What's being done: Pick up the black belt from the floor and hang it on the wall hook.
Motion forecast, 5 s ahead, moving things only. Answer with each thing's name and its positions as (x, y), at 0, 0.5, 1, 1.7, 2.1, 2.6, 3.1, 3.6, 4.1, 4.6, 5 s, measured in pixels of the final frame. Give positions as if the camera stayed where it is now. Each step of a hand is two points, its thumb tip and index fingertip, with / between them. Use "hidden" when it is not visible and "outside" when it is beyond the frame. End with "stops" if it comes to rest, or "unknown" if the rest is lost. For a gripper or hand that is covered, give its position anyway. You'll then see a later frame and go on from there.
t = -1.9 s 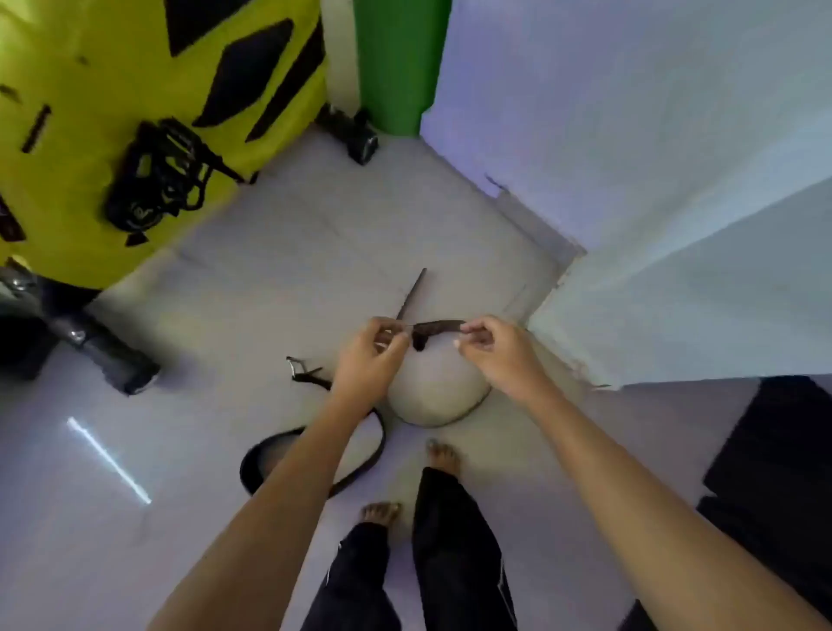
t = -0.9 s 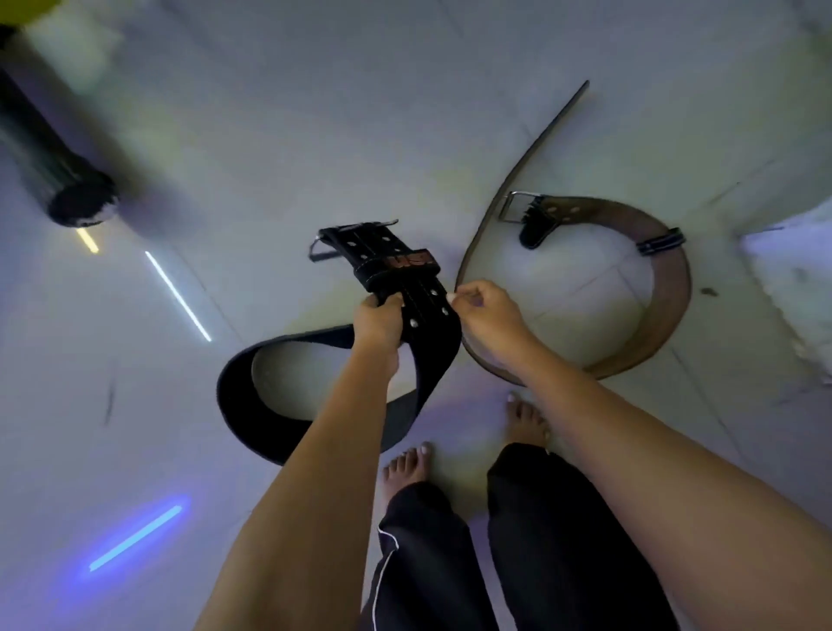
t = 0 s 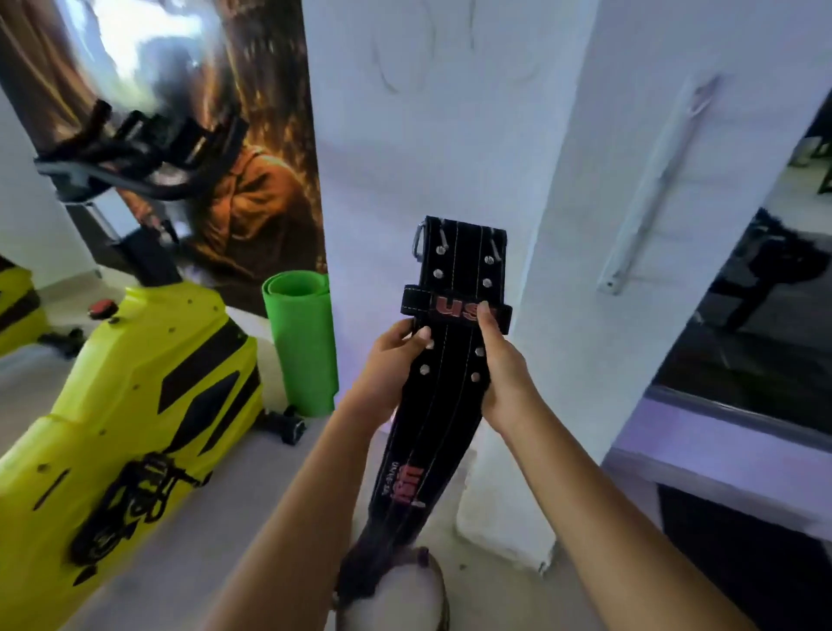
black USI weightlifting belt: (408, 487) (656, 433) (704, 413) (668, 395) (662, 397) (678, 435) (662, 424) (656, 419) (640, 442) (641, 467) (665, 479)
left hand: (429, 334)/(443, 332) (730, 24)/(732, 72) (783, 230)/(766, 221) (647, 413)/(658, 400) (646, 416)/(660, 399) outside outside outside (820, 14)/outside outside outside
right hand: (474, 302)/(450, 336) (766, 68)/(758, 89) outside outside outside outside (693, 391)/(696, 362) (733, 332)/(711, 317) outside outside outside

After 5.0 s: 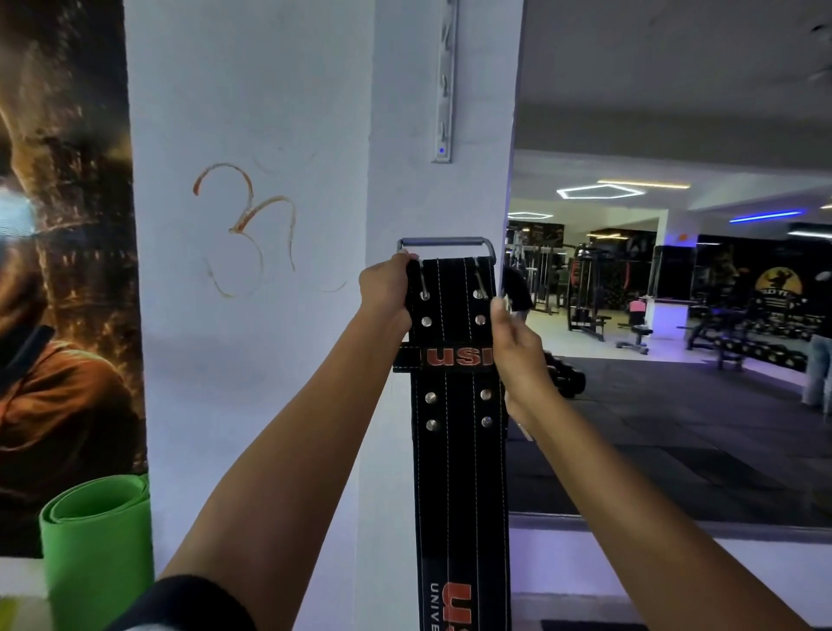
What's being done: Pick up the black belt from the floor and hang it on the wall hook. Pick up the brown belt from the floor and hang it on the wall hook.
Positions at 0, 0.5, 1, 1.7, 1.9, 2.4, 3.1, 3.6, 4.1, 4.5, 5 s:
black USI weightlifting belt: (463, 609) (426, 549) (432, 425) (432, 350) (433, 353) (430, 380) stops
left hand: (415, 261)/(422, 266) (400, 212)/(422, 225) (402, 149)/(418, 161) (411, 141)/(423, 152) (411, 142)/(423, 157) (429, 168)/(414, 167) (373, 379)/(365, 365) (298, 591)/(296, 587) outside outside outside
right hand: (494, 297)/(478, 323) (497, 214)/(478, 234) (486, 148)/(471, 171) (476, 142)/(465, 160) (475, 142)/(465, 162) (450, 171)/(466, 172) (399, 381)/(409, 367) (333, 586)/(342, 575) outside outside outside

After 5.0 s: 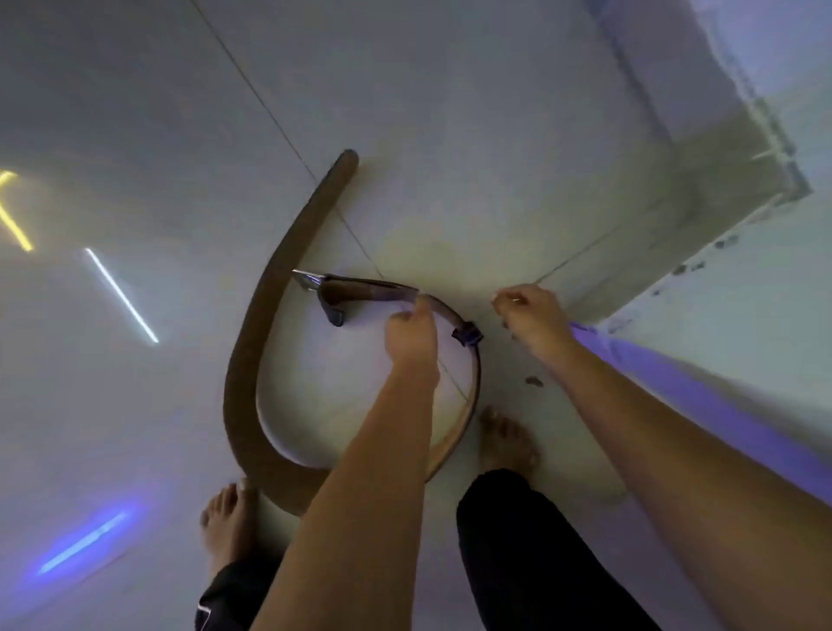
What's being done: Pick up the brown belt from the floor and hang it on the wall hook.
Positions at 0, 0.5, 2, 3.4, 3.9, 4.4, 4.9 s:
left hand: (423, 294)/(432, 324) (449, 285)/(450, 273) unknown
right hand: (491, 298)/(488, 300) (492, 277)/(483, 282) unknown

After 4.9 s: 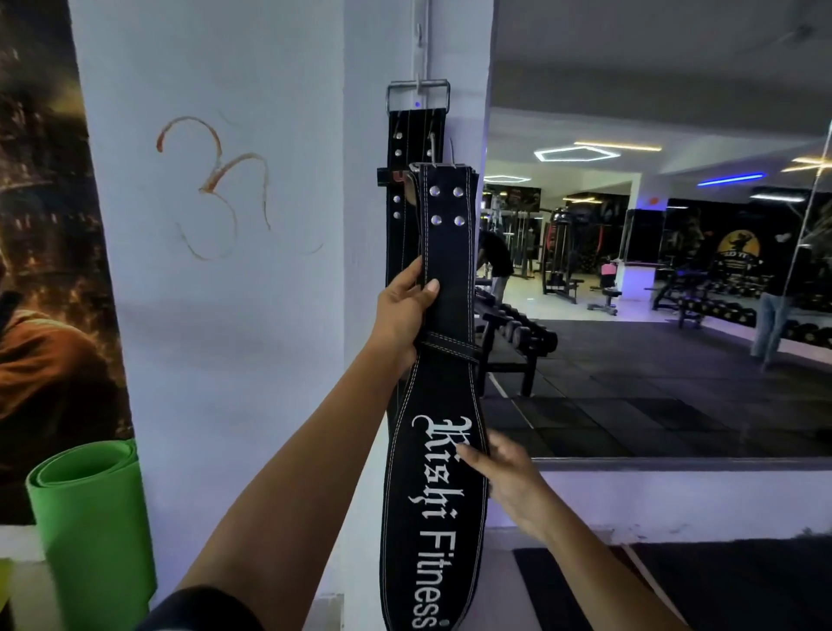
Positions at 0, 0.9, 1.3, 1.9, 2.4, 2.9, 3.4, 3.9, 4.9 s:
brown and black Rishi Fitness belt: (435, 518) (438, 465) (435, 472) (414, 495) (412, 514) (399, 461) (386, 355) (413, 257) (415, 231)
left hand: (434, 288)/(432, 259) (427, 239)/(424, 207) (427, 247)/(425, 217) (429, 267)/(438, 238) (386, 156)/(410, 174) (370, 133)/(389, 151) (370, 76)/(385, 95) (396, 23)/(408, 39) (392, 32)/(394, 47)
right hand: (457, 452)/(450, 436) (461, 520)/(457, 498) (449, 378)/(448, 371) (441, 177)/(443, 203) (435, 184)/(461, 185) (438, 127)/(425, 151) (432, 74)/(421, 97) (442, 17)/(431, 36) (431, 35)/(430, 58)

